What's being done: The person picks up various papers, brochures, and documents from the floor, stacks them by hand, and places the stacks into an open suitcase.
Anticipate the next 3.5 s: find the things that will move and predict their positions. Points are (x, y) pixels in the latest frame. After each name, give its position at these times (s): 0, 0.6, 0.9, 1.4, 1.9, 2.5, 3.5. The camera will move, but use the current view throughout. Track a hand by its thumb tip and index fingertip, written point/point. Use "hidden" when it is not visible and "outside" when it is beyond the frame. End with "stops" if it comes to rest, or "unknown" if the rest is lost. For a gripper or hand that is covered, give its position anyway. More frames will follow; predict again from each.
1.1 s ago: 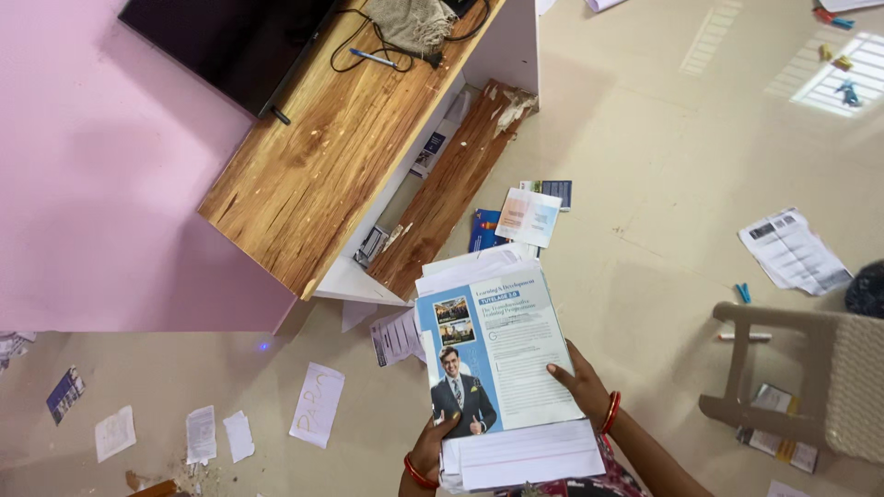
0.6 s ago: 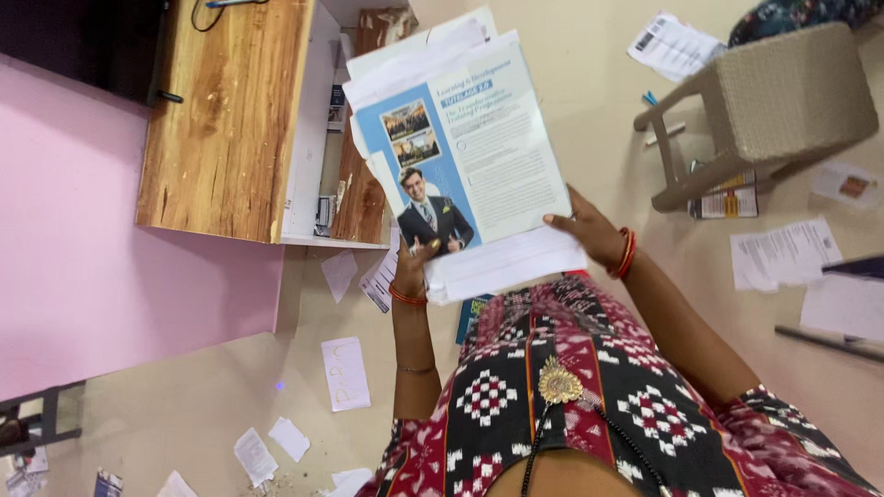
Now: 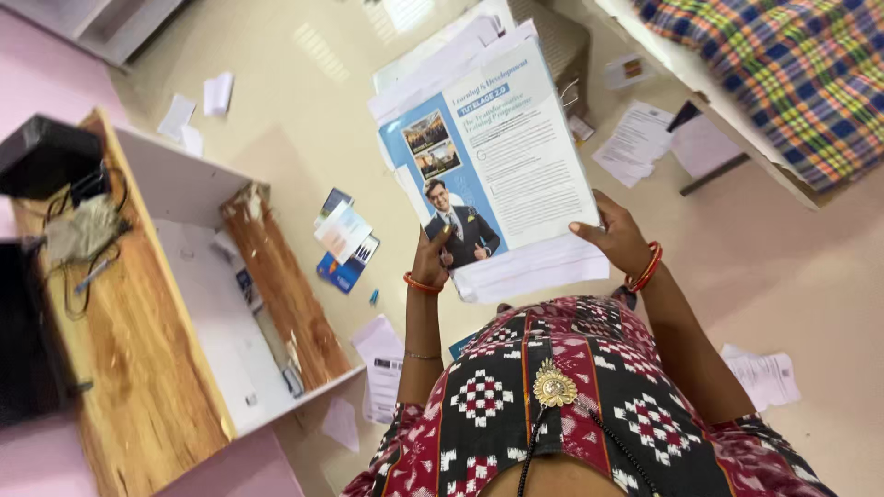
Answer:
stack of papers with blue and white brochure on top: (490, 159) (794, 210) outside outside outside outside outside
left hand: (447, 230)/(437, 212) (695, 198)/(694, 182) (808, 190)/(810, 178) outside outside outside outside
right hand: (572, 228)/(569, 195) (870, 276)/(841, 246) outside outside outside outside outside

